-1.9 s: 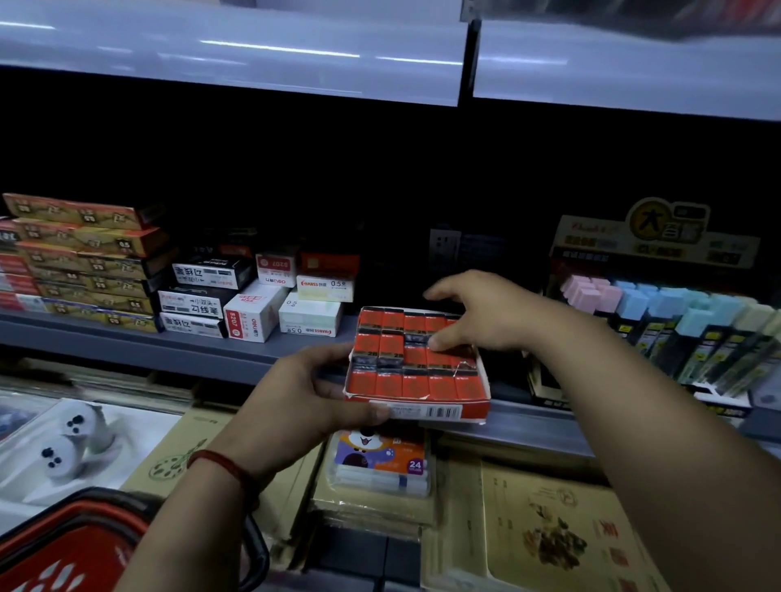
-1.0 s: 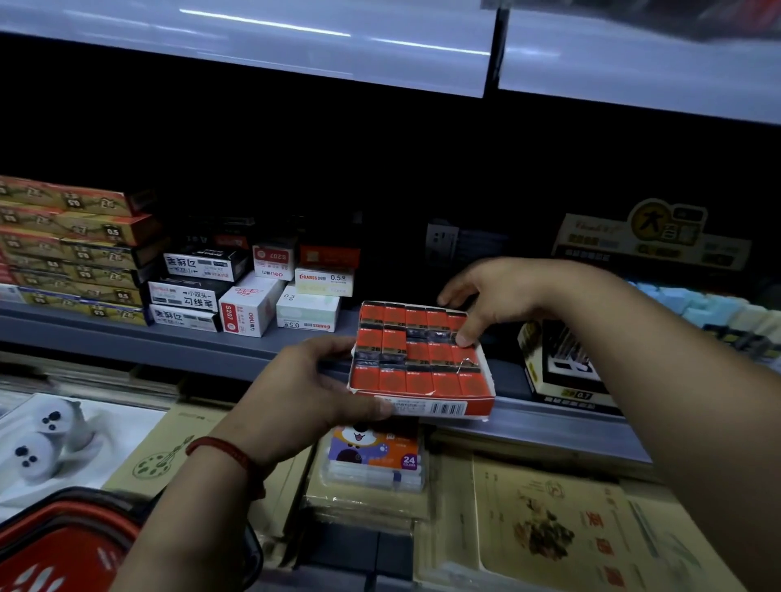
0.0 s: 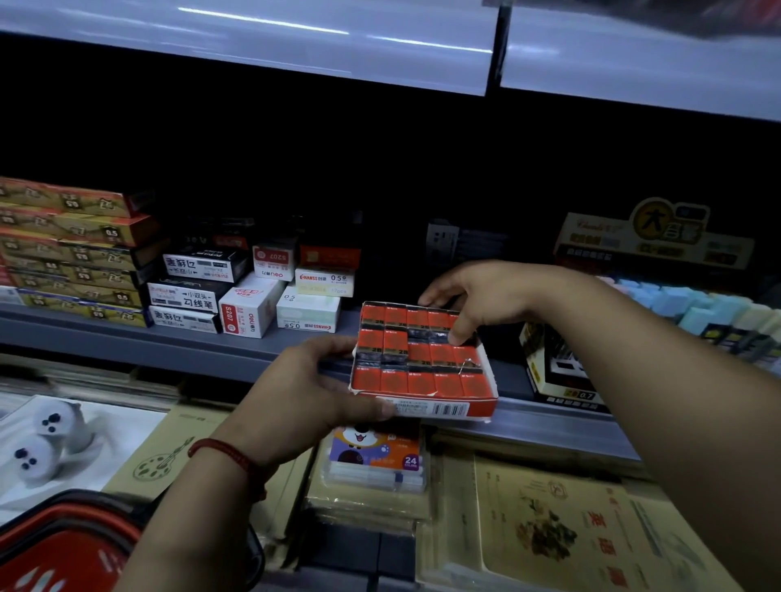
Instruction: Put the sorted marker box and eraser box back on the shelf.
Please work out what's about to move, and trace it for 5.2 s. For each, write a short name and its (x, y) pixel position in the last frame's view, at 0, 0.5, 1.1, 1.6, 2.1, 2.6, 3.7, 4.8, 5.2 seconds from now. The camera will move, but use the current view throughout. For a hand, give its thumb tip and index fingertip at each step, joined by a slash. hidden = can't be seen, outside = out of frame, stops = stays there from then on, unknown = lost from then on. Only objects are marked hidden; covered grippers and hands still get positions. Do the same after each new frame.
red box of erasers: (422, 361) (422, 361) (422, 360) (418, 361) (419, 338) (421, 324) (413, 321) stops
left hand: (393, 416)/(376, 347) (391, 420)/(373, 348) (390, 421)/(374, 347) (380, 417)/(370, 369) (391, 364)/(371, 335) (397, 321)/(373, 307) (569, 385)/(571, 323) (569, 358)/(562, 318) (566, 359)/(569, 305)
right hand: (454, 341)/(419, 302) (455, 341)/(418, 305) (452, 346)/(431, 285) (457, 391)/(461, 340) (437, 368)/(456, 321) (440, 328)/(477, 295) (613, 394)/(612, 343) (599, 336)/(600, 272) (642, 323)/(648, 269)

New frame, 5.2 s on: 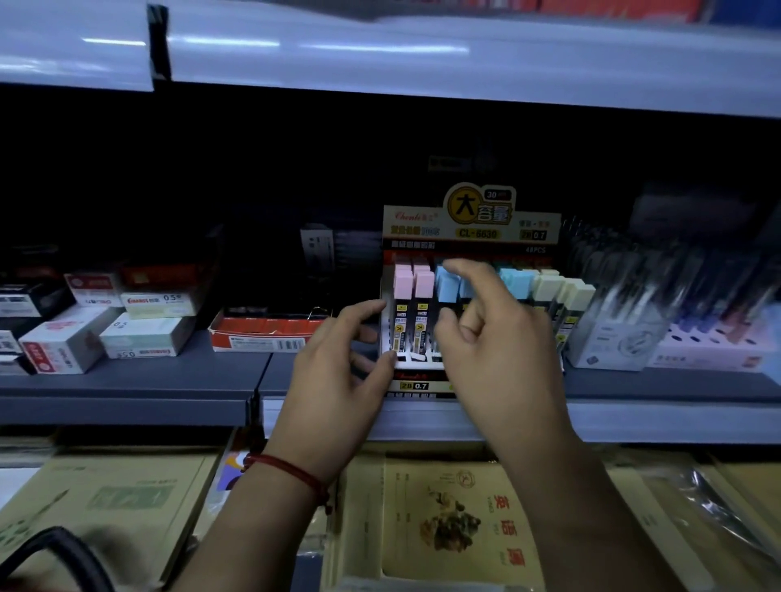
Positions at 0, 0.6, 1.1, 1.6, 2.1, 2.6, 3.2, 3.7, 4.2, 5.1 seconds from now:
teal-capped lead tube: (492, 322) (492, 322) (492, 322) (492, 322) (495, 322) (511, 286) (510, 301) (509, 307) (490, 318) (491, 319)
left hand: (390, 352)/(386, 297) (390, 350)/(383, 299) (391, 348)/(385, 297) (455, 377)/(463, 355) (485, 375)/(483, 337) (475, 365)/(481, 335) (481, 371)/(488, 357) (462, 385)/(483, 362) (456, 378)/(466, 355) (479, 379)/(486, 319)
right hand: (446, 308)/(445, 253) (488, 305)/(473, 258) (489, 340)/(471, 256) (518, 310)/(501, 266) (498, 305)/(509, 282) (521, 241)/(526, 265) (538, 271)/(524, 251) (537, 277)/(523, 267) (509, 306)/(501, 291) (516, 321)/(493, 270)

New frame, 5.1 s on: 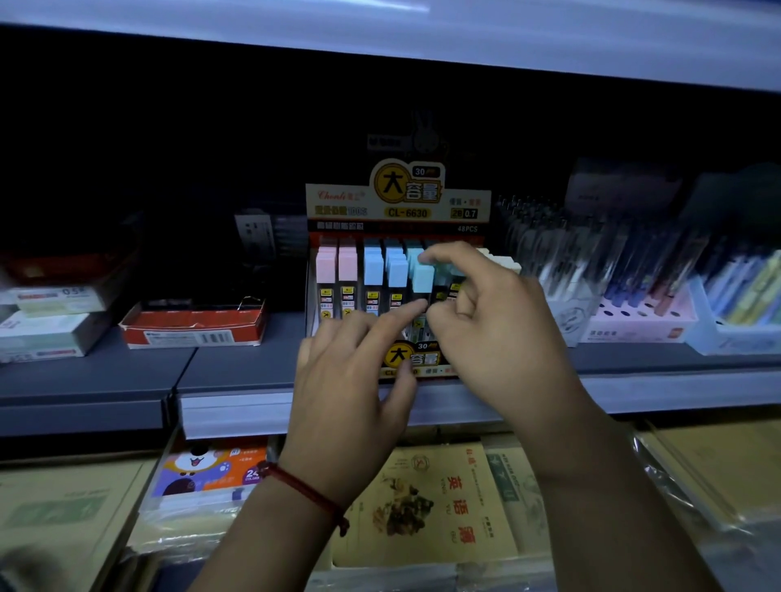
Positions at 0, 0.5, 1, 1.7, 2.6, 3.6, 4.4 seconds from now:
left hand: (407, 363)/(414, 300) (413, 357)/(410, 268) (416, 345)/(398, 248) (420, 302)/(431, 258) (403, 307)/(420, 259) (429, 296)/(429, 258) (446, 293)/(455, 260)
right hand: (442, 301)/(417, 249) (475, 285)/(465, 239) (453, 317)/(447, 237) (449, 260)/(454, 256) (461, 262)/(451, 250) (528, 250)/(520, 244) (521, 273)/(510, 267)

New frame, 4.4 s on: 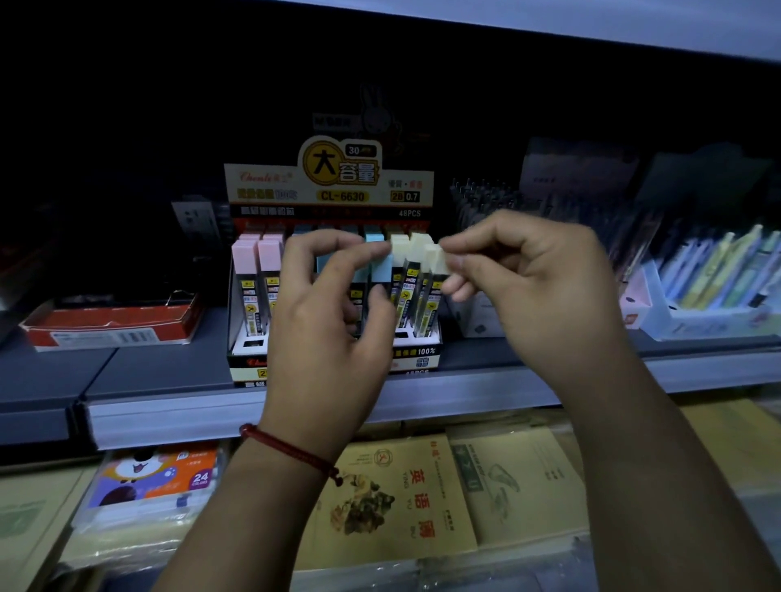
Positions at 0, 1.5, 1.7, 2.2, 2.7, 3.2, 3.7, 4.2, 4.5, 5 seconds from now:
cream-capped lead tube: (432, 290) (430, 291) (430, 292) (430, 292) (426, 288) (418, 295) (420, 295) (411, 295) stops
left hand: (376, 283)/(385, 246) (419, 306)/(414, 224) (421, 303)/(413, 228) (404, 294)/(402, 231) (395, 299)/(391, 241) (383, 302)/(384, 240) (369, 300)/(366, 244) (377, 299)/(373, 246) stops
right hand: (458, 259)/(445, 253) (449, 262)/(434, 246) (453, 279)/(440, 246) (460, 281)/(438, 247) (440, 253)/(443, 242) (422, 253)/(423, 240) (437, 271)/(432, 251) (416, 243)/(420, 233) (425, 235)/(422, 245) (436, 229)/(421, 250)

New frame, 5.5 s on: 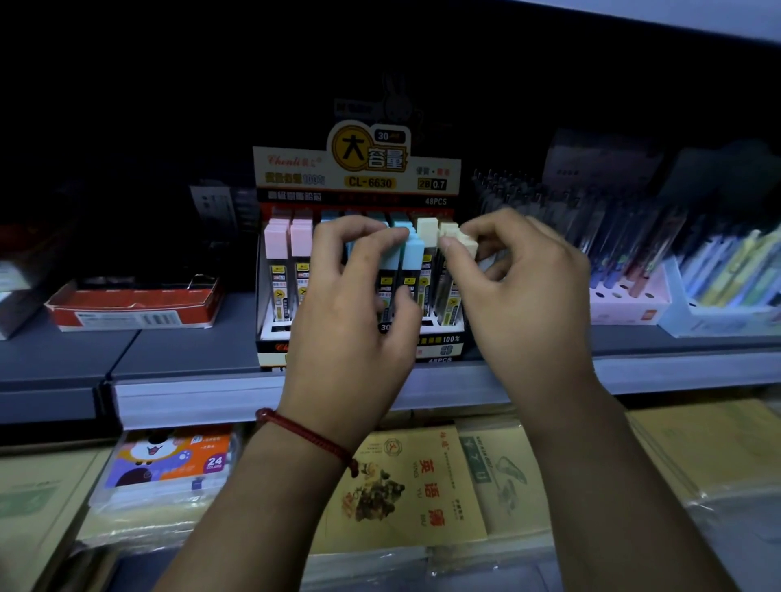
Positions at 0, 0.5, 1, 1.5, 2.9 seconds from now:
display box of pastel-capped lead tubes: (359, 249) (359, 249) (359, 249) (359, 249) (356, 233)
cream-capped lead tube: (455, 283) (449, 275) (446, 271) stops
left hand: (407, 286)/(405, 234) (405, 287)/(403, 232) (406, 287)/(405, 233) (379, 298)/(381, 235) (293, 293)/(257, 257)
right hand: (454, 233)/(461, 233) (456, 226)/(451, 202) (460, 243)/(436, 231) (446, 287)/(466, 216) (408, 288)/(438, 263)

